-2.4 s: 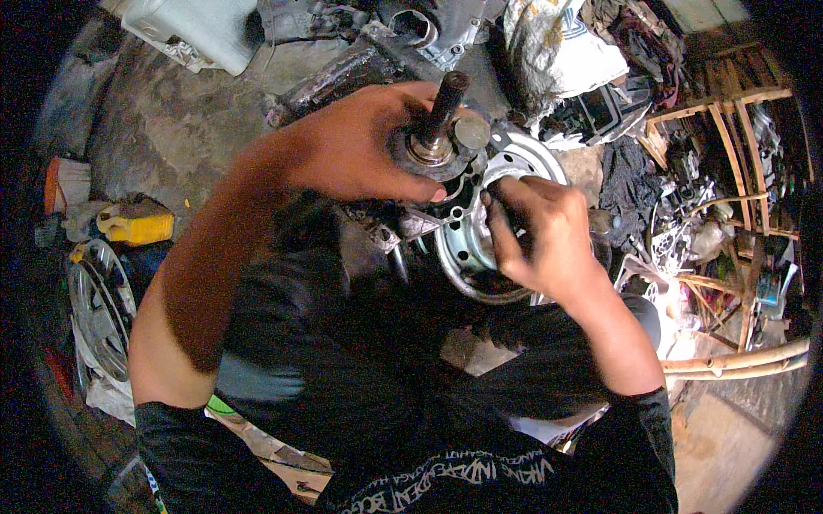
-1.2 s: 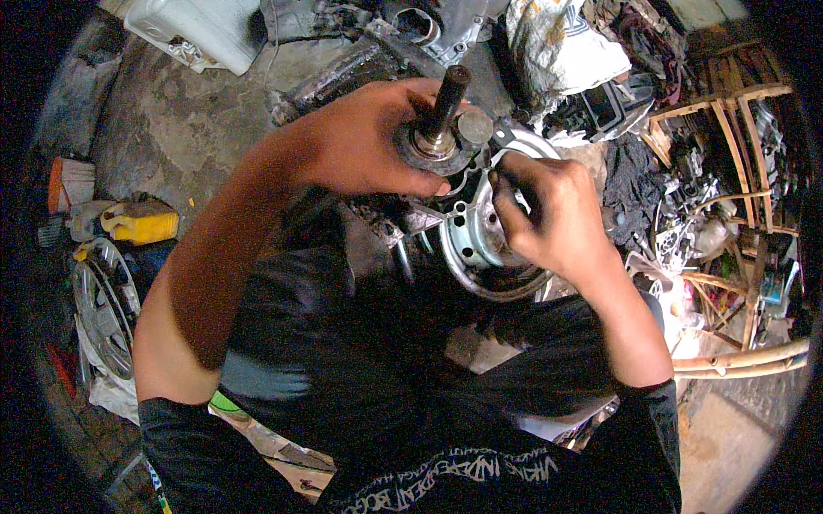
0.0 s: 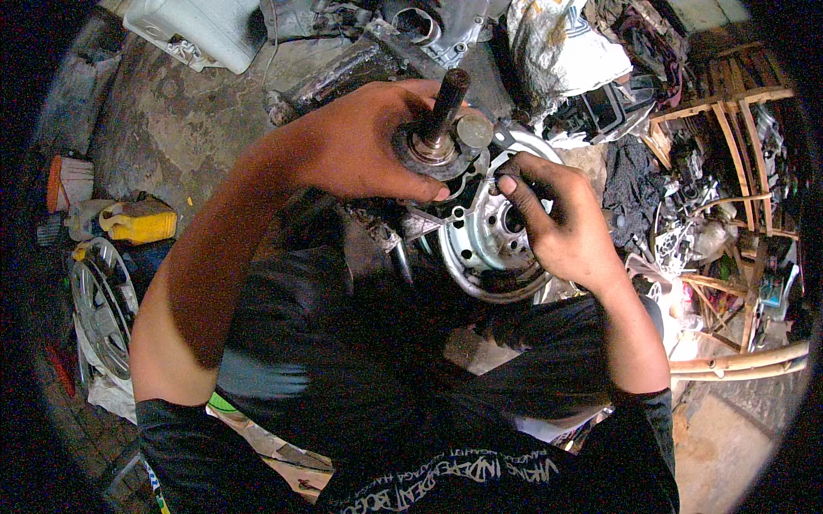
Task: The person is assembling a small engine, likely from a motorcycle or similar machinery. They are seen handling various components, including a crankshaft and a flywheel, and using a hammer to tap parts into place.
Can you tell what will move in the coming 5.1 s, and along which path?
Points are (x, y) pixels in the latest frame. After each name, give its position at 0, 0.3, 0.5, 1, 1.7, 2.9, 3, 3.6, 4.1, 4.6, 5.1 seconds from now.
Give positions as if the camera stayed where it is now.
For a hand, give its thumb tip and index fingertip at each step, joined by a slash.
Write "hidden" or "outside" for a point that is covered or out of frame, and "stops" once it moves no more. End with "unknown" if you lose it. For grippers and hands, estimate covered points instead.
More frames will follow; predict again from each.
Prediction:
metal cylinder block with shaft: (444, 164) (442, 166) (443, 164) (442, 164) (439, 163) (439, 162) (439, 157) (441, 136) (441, 139) (426, 138) (435, 144)
left hand: (433, 199)/(483, 122) (429, 197)/(479, 124) (434, 197)/(481, 128) (429, 194)/(474, 126) (435, 196)/(468, 127) (429, 187)/(472, 124) (456, 185)/(485, 122) (432, 41)/(445, 75) (364, 39)/(415, 61) (364, 47)/(407, 71) (394, 7)/(442, 76)
right hand: (506, 187)/(508, 181) (502, 193)/(503, 187) (506, 189)/(506, 178) (503, 198)/(503, 180) (500, 200)/(499, 181) (505, 197)/(505, 175) (513, 185)/(515, 162) (567, 148)/(573, 121) (471, 225)/(520, 131) (461, 205)/(485, 92) (459, 199)/(475, 110)

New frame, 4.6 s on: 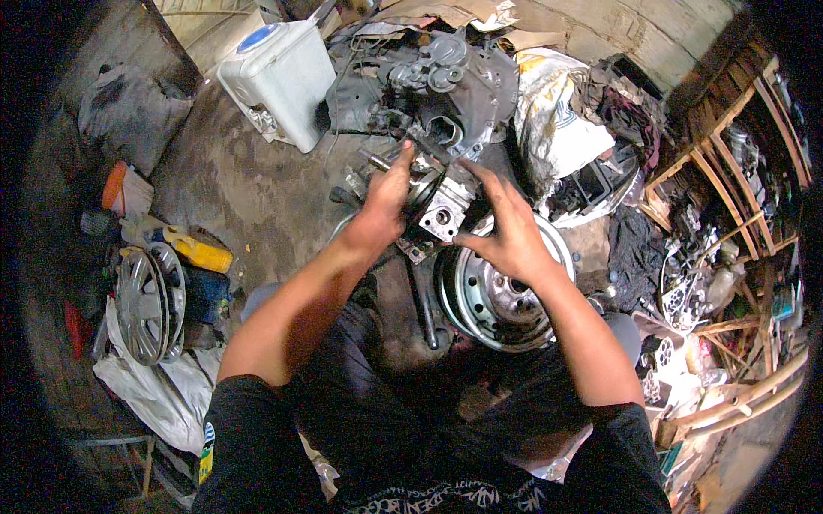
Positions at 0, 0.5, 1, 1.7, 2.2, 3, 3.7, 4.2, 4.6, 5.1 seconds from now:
metal cylinder block with shaft: (442, 200) (448, 204) (457, 203) (467, 204) (476, 206) (465, 208) (473, 200) (472, 195) (470, 190) (474, 187)
small metal scraper blade: hidden hidden hidden hidden (524, 203) (513, 231) (511, 225) (493, 232) (504, 219) (500, 229)
left hand: (407, 142)/(433, 160) (424, 118)/(456, 165) (447, 141)/(460, 167) (471, 150)/(461, 163) (480, 165)/(462, 166) (482, 185)/(461, 162) (454, 152)/(442, 163) (450, 144)/(436, 156) (443, 138)/(433, 156) (447, 136)/(432, 155)
right hand: (463, 242)/(473, 168) (460, 234)/(467, 179) (456, 208)/(487, 179) (517, 185)/(514, 157) (527, 212)/(531, 190) (511, 242)/(514, 224) (512, 238)/(513, 229) (495, 245)/(497, 239) (504, 234)/(507, 233) (496, 242)/(502, 240)

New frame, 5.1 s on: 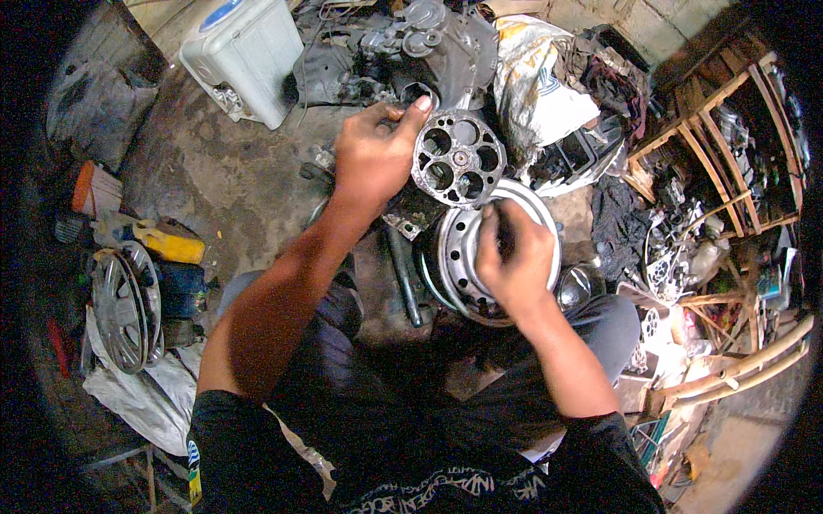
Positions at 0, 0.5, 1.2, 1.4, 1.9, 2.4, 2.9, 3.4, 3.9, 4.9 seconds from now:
metal cylinder block with shaft: (458, 158) (451, 152) (453, 150) (450, 142) (450, 149) (455, 150) (456, 158) (454, 167) (453, 165) (461, 211)
small metal scraper blade: (489, 203) (481, 201) (502, 182) (495, 185) (479, 192) (495, 188) (522, 176) (500, 202) (485, 219) (530, 199)
left hand: (428, 102)/(410, 124) (413, 100)/(400, 128) (412, 100)/(393, 124) (405, 98)/(389, 127) (407, 102)/(389, 128) (409, 104)/(391, 130) (412, 108)/(397, 132) (407, 119)/(397, 139) (406, 120)/(398, 141) (445, 167)/(426, 162)
right hand: (484, 217)/(491, 215) (486, 215)/(491, 211) (501, 196)/(505, 198) (492, 202)/(495, 205) (494, 194)/(498, 205) (496, 198)/(497, 208) (528, 183)/(527, 178) (506, 212)/(528, 185) (489, 225)/(503, 211) (538, 203)/(536, 195)

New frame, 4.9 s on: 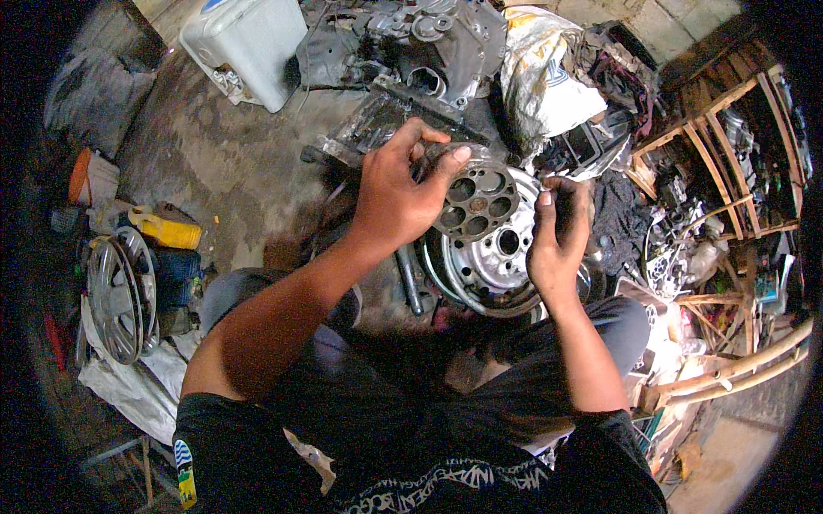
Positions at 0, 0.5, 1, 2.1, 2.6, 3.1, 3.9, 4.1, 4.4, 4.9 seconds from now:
metal cylinder block with shaft: (473, 197) (450, 179) (446, 167) (454, 157) (459, 163) (429, 135) (436, 129) stops
small metal scraper blade: (543, 188) hidden hidden hidden hidden (494, 142) (452, 171) (463, 163) (459, 166) (470, 153)
left hand: (458, 151)/(438, 146) (407, 137)/(402, 141) (395, 135)/(398, 148) (452, 141)/(417, 120) (479, 140)/(462, 121) (438, 73)/(401, 96) (457, 77)/(417, 92) stops
right hand: (550, 192)/(549, 183) (503, 168)/(495, 174) (499, 138)/(484, 155) (481, 123)/(479, 131) (493, 133)/(486, 141) (503, 156)/(506, 142) (455, 186)/(458, 178) (460, 177)/(468, 173) (459, 181)/(466, 176) (467, 172)/(475, 167)

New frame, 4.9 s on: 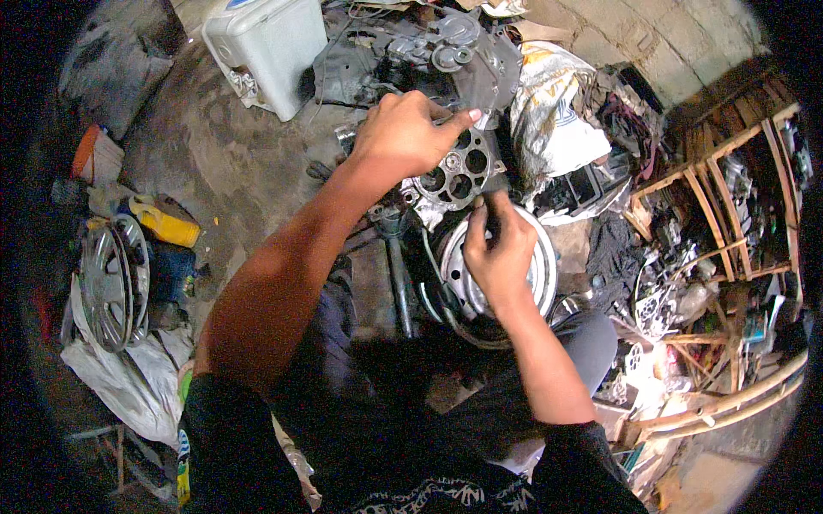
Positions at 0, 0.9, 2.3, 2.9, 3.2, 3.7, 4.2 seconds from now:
metal cylinder block with shaft: (451, 164) (448, 177) (426, 183) (423, 186) (424, 188) (424, 193) (424, 205)
small metal scraper blade: (480, 194) (481, 203) (459, 214) (447, 226) (454, 222) (475, 204) (460, 233)
left hand: (478, 119)/(431, 127) (483, 133)/(447, 133) (464, 142)/(436, 135) (460, 147)/(436, 136) (453, 150)/(433, 140) (459, 162)/(436, 152) (468, 191)/(446, 170)
right hand: (475, 211)/(483, 208) (481, 215)/(482, 214) (459, 225)/(465, 226) (445, 241)/(454, 238) (453, 236)/(461, 233) (478, 214)/(482, 215) (461, 240)/(470, 243)

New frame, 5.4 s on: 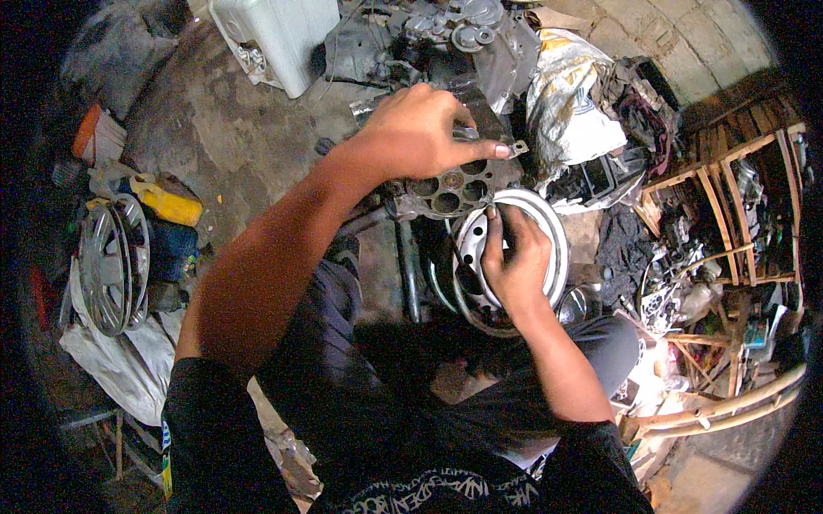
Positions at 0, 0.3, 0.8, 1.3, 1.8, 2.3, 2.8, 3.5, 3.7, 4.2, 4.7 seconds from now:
metal cylinder block with shaft: (453, 177) (477, 175) (536, 186) (555, 172) (565, 219) (577, 192) (559, 157) (525, 149) (533, 154) (519, 149) (524, 145)
small metal scraper blade: (491, 203) hidden hidden hidden hidden hidden hidden hidden (519, 210) (552, 202) (585, 195)
left hand: (495, 161)/(453, 135) (518, 144)/(473, 123) (531, 126)/(511, 137) (526, 101)/(529, 124) (533, 133)/(577, 162) (532, 105)/(594, 130) (487, 89)/(535, 65) (469, 99)/(481, 83) (495, 115)/(500, 89) (475, 99)/(495, 91) (480, 91)/(512, 84)
right hand: (491, 219)/(495, 215) (522, 197)/(520, 198) (583, 179)/(587, 170) (586, 161)/(579, 167) (600, 209)/(603, 206) (656, 269)/(658, 242) (590, 256)/(596, 243) (530, 239)/(532, 223) (533, 218)/(522, 223) (532, 236)/(539, 228) (596, 214)/(595, 206)

